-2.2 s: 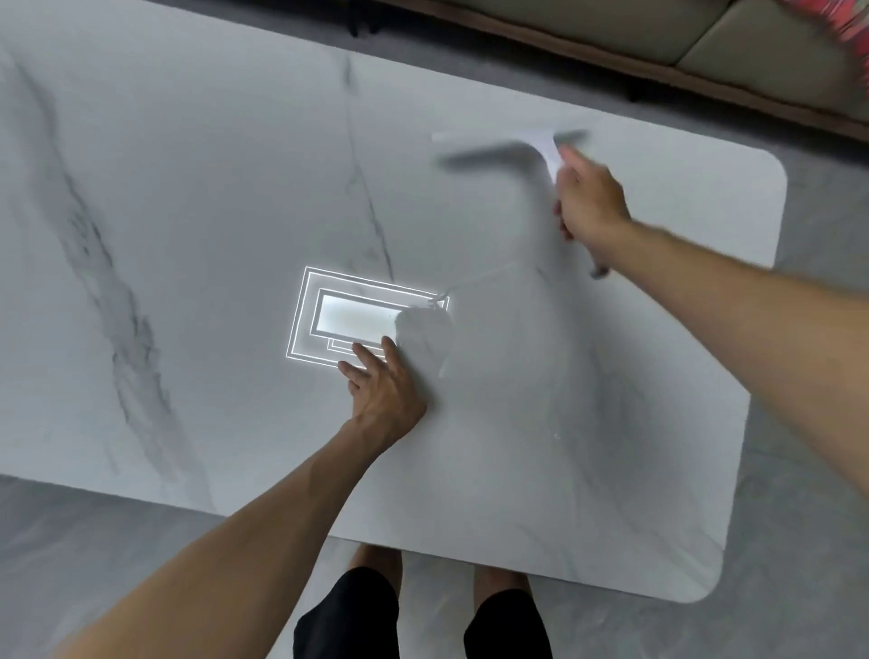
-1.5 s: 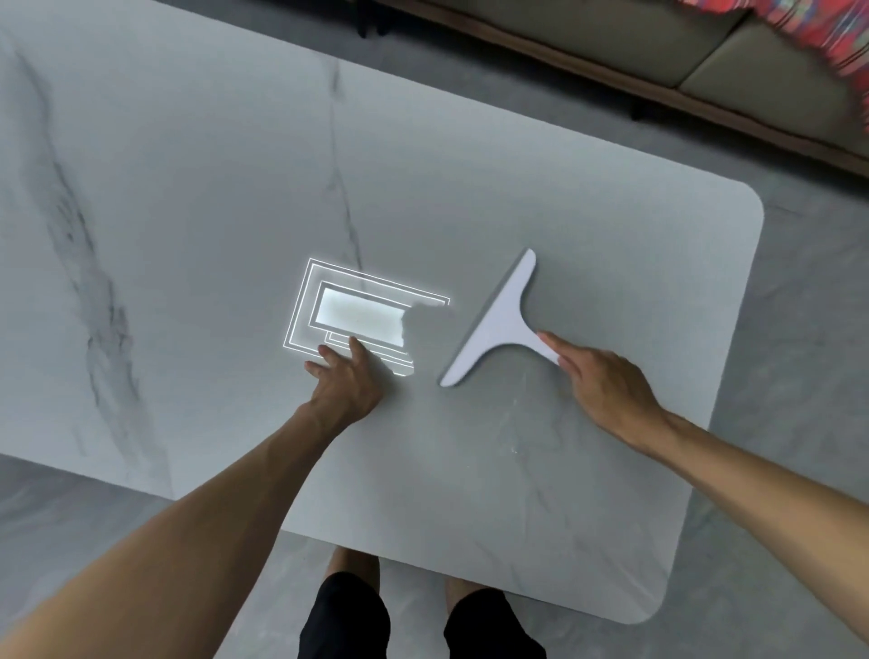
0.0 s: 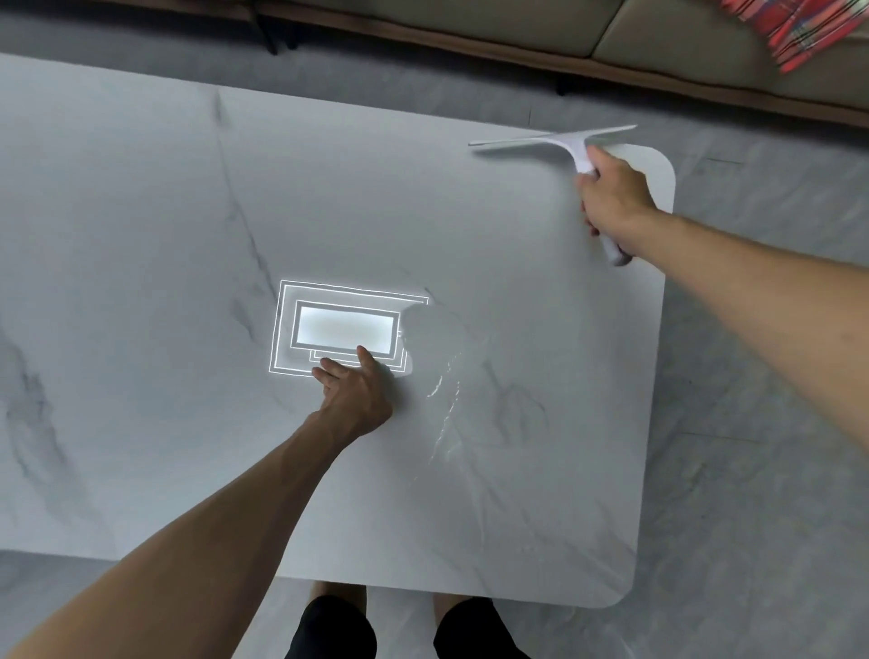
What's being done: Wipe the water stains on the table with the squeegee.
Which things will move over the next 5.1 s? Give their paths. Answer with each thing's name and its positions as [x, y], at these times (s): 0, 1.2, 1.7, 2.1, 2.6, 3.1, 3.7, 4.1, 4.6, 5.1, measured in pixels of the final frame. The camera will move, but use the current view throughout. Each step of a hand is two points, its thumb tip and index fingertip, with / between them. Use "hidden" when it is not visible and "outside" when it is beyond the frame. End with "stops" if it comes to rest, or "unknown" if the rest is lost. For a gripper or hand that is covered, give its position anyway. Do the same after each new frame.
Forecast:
white squeegee with gray handle: [582, 159] [647, 269] [654, 276] [585, 257] [558, 454] [504, 321] [544, 471] [377, 571] [450, 546] [543, 557]
left hand: [365, 382]/[339, 347] [421, 371]/[396, 327] [422, 368]/[391, 326] unknown
right hand: [592, 178]/[584, 155] [651, 304]/[645, 287] [659, 289]/[641, 288] [596, 274]/[590, 252] [575, 486]/[568, 438] [514, 347]/[505, 327] [590, 493]/[558, 461] [409, 575]/[387, 546] [491, 552]/[463, 527] [581, 567]/[552, 536]

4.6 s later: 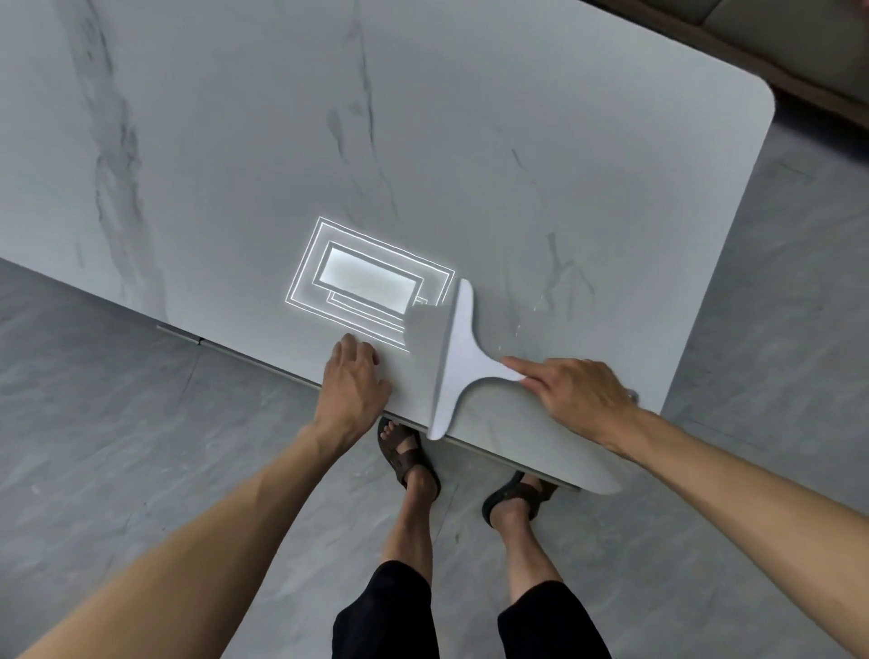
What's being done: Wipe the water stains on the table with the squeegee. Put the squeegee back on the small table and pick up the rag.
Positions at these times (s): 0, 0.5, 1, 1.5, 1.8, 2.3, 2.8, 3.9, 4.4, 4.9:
white squeegee with gray handle: [489, 368] [579, 389] [339, 375] [542, 325] [622, 327] [692, 356] [804, 339] outside outside outside
left hand: [381, 383]/[374, 363] [420, 385]/[418, 366] [300, 353]/[297, 360] [414, 383]/[406, 359] [463, 388]/[457, 368] [493, 380]/[483, 371] [757, 432]/[685, 406] unknown
right hand: [528, 379]/[506, 353] [616, 399]/[591, 374] [373, 376]/[348, 362] [576, 334]/[553, 313] [663, 340]/[638, 316] [742, 382]/[716, 358] [836, 401]/[841, 423] unknown

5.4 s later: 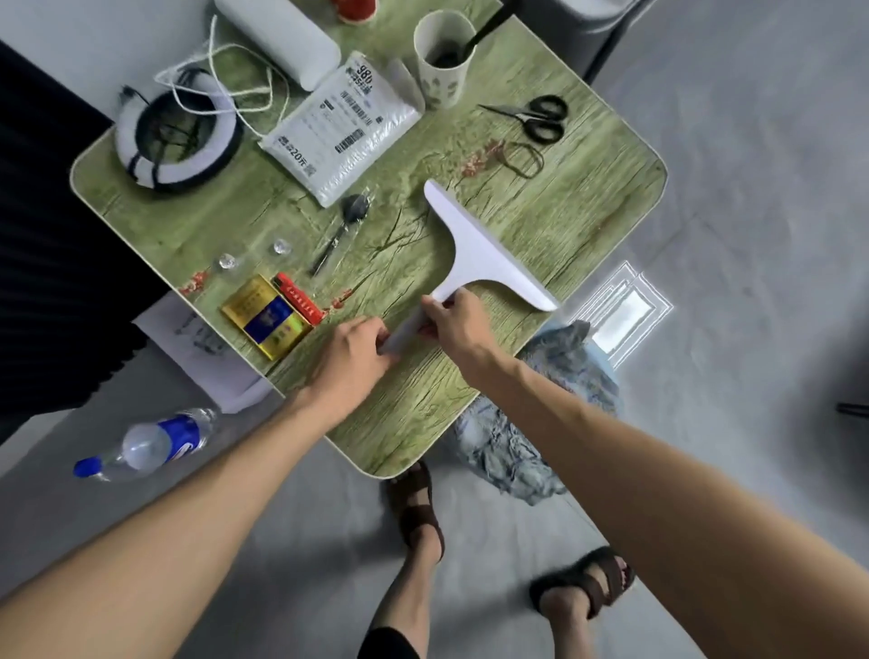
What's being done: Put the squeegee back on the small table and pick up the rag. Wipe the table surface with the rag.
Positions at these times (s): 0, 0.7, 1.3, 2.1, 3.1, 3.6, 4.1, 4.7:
gray rag: [532, 421] [531, 408] [719, 479] hidden outside outside outside outside
left hand: [393, 356]/[385, 346] [523, 392]/[495, 362] [850, 493]/[841, 477] unknown
right hand: [424, 298]/[427, 313] [579, 442]/[572, 432] [860, 589]/[831, 489] unknown

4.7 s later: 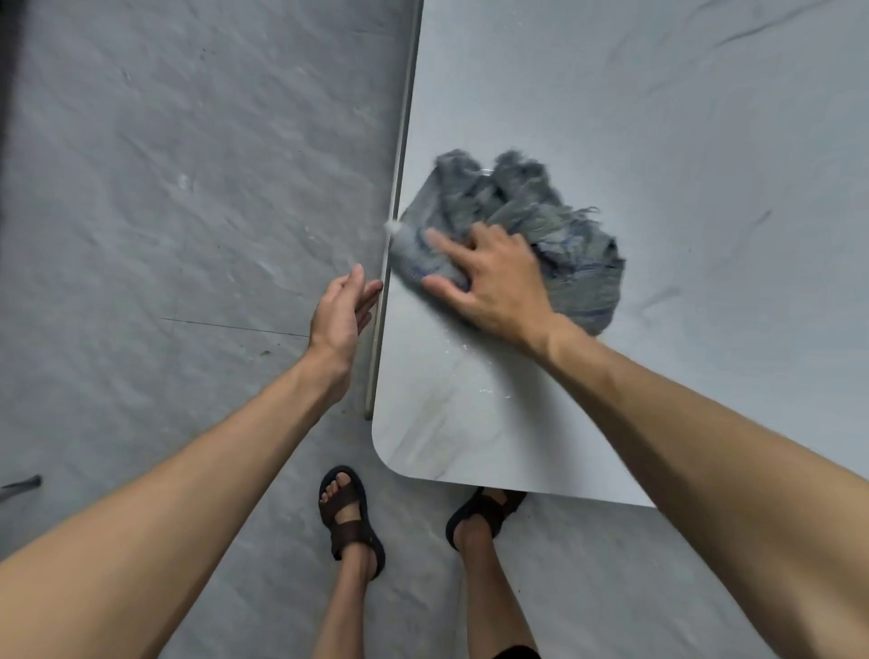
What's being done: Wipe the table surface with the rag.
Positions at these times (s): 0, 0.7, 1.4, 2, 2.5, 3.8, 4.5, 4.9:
gray rag: [509, 242] [587, 325] [845, 433] [505, 363] [569, 421] outside [531, 402] [595, 429]
left hand: [360, 270]/[374, 274] [477, 341]/[441, 297] [486, 318]/[463, 297] [383, 358]/[363, 339] [479, 406]/[454, 360] [528, 338]/[518, 308] [396, 351]/[377, 332] [380, 402]/[366, 386]
right hand: [428, 275]/[434, 228] [567, 390]/[546, 337] [800, 385]/[846, 404] [426, 419]/[440, 367] [570, 502]/[549, 452] outside [514, 449]/[503, 390] [504, 396]/[554, 384]

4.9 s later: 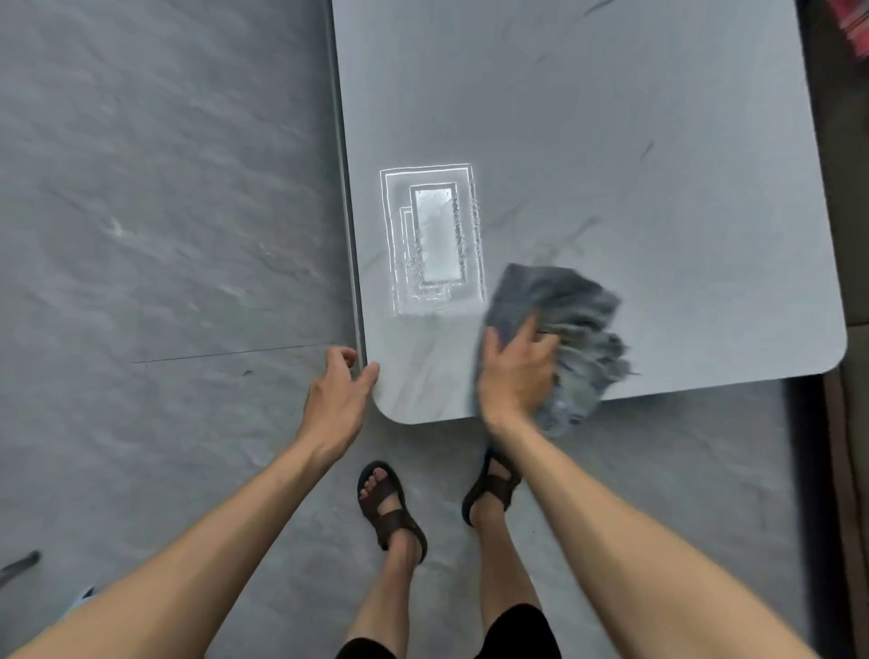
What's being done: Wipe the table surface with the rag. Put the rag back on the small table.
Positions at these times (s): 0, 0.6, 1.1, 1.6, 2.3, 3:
gray rag: [554, 342] [641, 328] [606, 327] [329, 470] outside outside
left hand: [372, 361]/[356, 353] [436, 396]/[432, 375] [456, 432]/[441, 409] [330, 574]/[296, 556] outside outside
right hand: [475, 335]/[514, 316] [639, 345]/[644, 305] [548, 328]/[583, 312] [311, 485]/[300, 479] outside outside

